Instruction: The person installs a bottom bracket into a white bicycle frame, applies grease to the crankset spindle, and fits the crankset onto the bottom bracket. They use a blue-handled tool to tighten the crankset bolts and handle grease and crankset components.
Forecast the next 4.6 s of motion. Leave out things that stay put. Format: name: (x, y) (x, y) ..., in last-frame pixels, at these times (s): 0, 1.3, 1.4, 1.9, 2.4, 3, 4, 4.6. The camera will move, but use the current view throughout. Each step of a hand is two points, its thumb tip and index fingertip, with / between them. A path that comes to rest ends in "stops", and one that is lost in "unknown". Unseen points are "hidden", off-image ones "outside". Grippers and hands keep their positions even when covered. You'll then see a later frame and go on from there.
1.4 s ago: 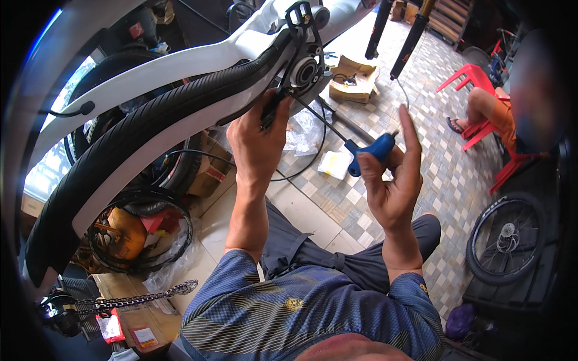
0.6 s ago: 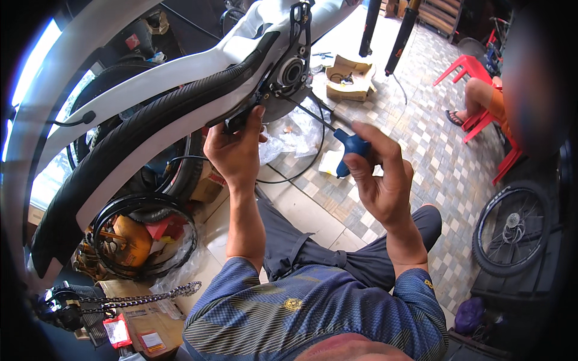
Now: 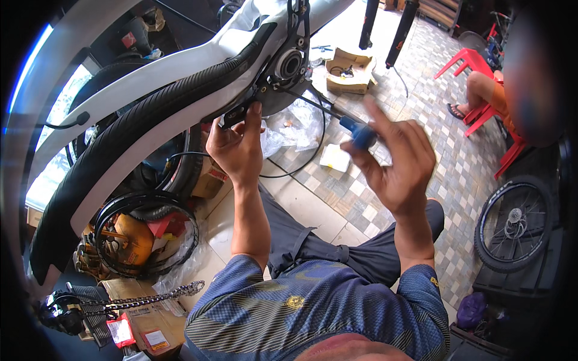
blue T-handle hex wrench: (354, 129) (347, 140) (353, 130) (348, 141) (345, 142) (354, 131) (346, 139) (352, 132)
right hand: (353, 145)/(370, 100) (359, 152)/(368, 107) (352, 144)/(377, 93) (364, 155)/(375, 109) (350, 168)/(352, 134) (365, 139)/(374, 99) (360, 147)/(356, 126) (361, 142)/(374, 98)

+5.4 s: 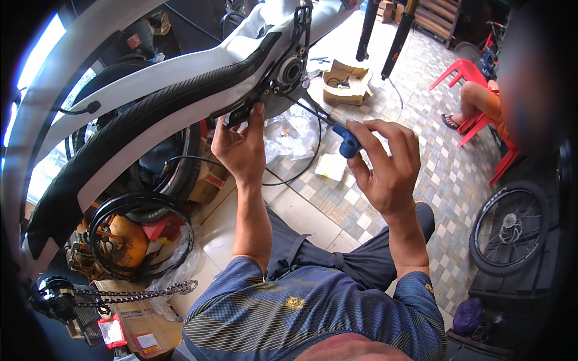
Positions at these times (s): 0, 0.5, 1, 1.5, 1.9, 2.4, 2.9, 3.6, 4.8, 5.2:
blue T-handle hex wrench: (344, 136) (372, 94) (372, 99) (370, 97) (371, 96) (364, 100) (370, 99) (368, 97) (377, 118) (365, 116)
left hand: (258, 108)/(244, 100) (328, 85)/(342, 75) (328, 68)/(339, 57) (326, 60)/(333, 68) (326, 67)/(336, 58) (327, 64)/(333, 68) (330, 72)/(335, 61) (329, 66)/(333, 59) (331, 90)/(343, 88) (323, 90)/(335, 88)
right hand: (352, 151)/(358, 125) (375, 110)/(382, 87) (394, 88)/(392, 67) (388, 125)/(391, 104) (383, 95)/(386, 92) (397, 118)/(402, 96) (385, 97)/(389, 75) (380, 103)/(373, 83) (375, 127)/(387, 107) (365, 127)/(370, 106)

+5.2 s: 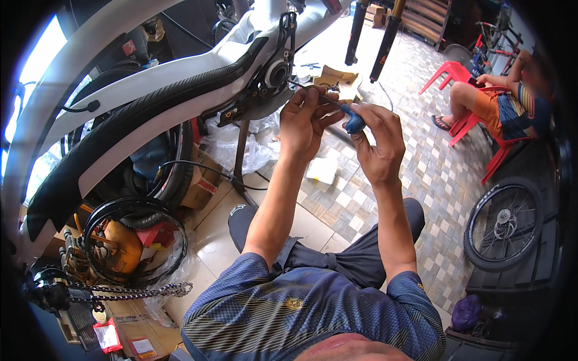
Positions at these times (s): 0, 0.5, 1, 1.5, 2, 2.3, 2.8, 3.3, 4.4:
right hand: (350, 126)/(354, 105) (358, 110)/(367, 88) (354, 122)/(358, 103) (355, 128)/(361, 98) (358, 129)/(361, 102) (356, 117)/(356, 95) (366, 97)/(362, 86) (351, 106)/(350, 95) (338, 135)/(354, 102)

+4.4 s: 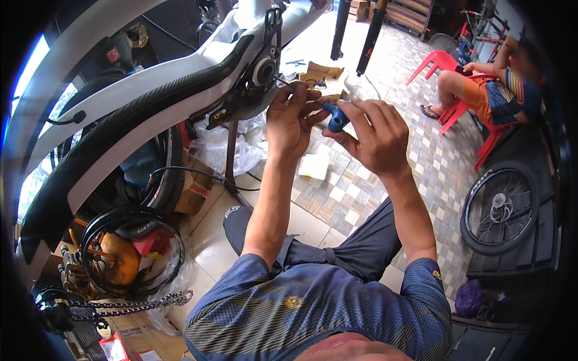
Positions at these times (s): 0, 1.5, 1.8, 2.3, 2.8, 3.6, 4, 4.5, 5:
blue T-handle hex wrench: (334, 115) (335, 106) (338, 110) (328, 125) (339, 107) (369, 108) (308, 111) (283, 107) (275, 103)
left hand: (299, 89)/(306, 87) (299, 89)/(306, 87) (300, 86)/(306, 84) (300, 87)/(304, 87) (301, 86)/(306, 86) (282, 124)/(285, 131) (235, 116)/(222, 109) (236, 116)/(224, 106) (237, 116)/(225, 105)
right hand: (330, 129)/(345, 95) (334, 112)/(342, 93) (357, 88)/(336, 85) (323, 127)/(332, 120) (312, 109)/(326, 122) (352, 118)/(342, 108) (294, 128)/(307, 116) (277, 114)/(288, 94) (277, 108)/(289, 98)

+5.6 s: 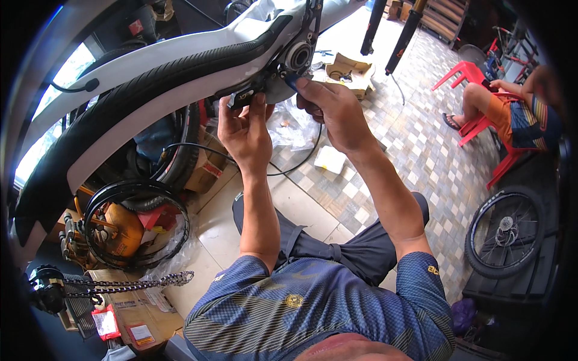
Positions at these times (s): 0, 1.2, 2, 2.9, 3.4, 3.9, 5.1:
blue T-handle hex wrench: (303, 88) (339, 52) (328, 46) (337, 79) (333, 80) (324, 74) (365, 161)
left hand: (260, 97)/(246, 87) (261, 98)/(246, 84) (259, 97)/(246, 86) (262, 98)/(248, 85) (261, 97)/(243, 83) (258, 98)/(244, 87) (231, 104)/(211, 93)
right hand: (302, 76)/(295, 101) (331, 55)/(347, 48) (327, 40)/(325, 48) (329, 86)/(339, 80) (325, 84)/(342, 79) (324, 69)/(326, 81) (358, 167)/(348, 144)

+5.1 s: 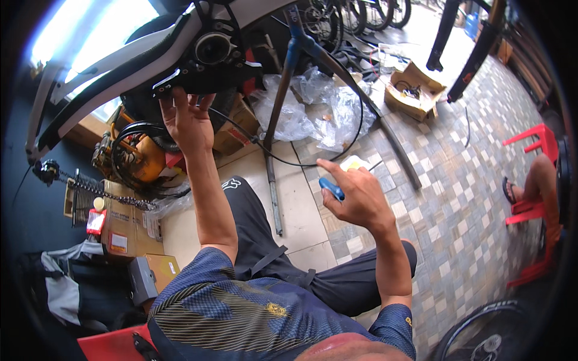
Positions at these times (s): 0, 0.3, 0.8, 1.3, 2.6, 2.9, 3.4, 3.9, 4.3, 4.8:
blue T-handle hex wrench: (332, 189) (288, 195) (233, 257) (165, 332) hidden hidden hidden hidden hidden hidden
left hand: (178, 92)/(170, 81) (202, 103)/(189, 89) (236, 101)/(234, 91) (149, 319)/(156, 320) unknown
right hand: (328, 192)/(322, 161) (285, 199)/(278, 185) (238, 242)/(234, 220) (187, 345)/(173, 322) unknown

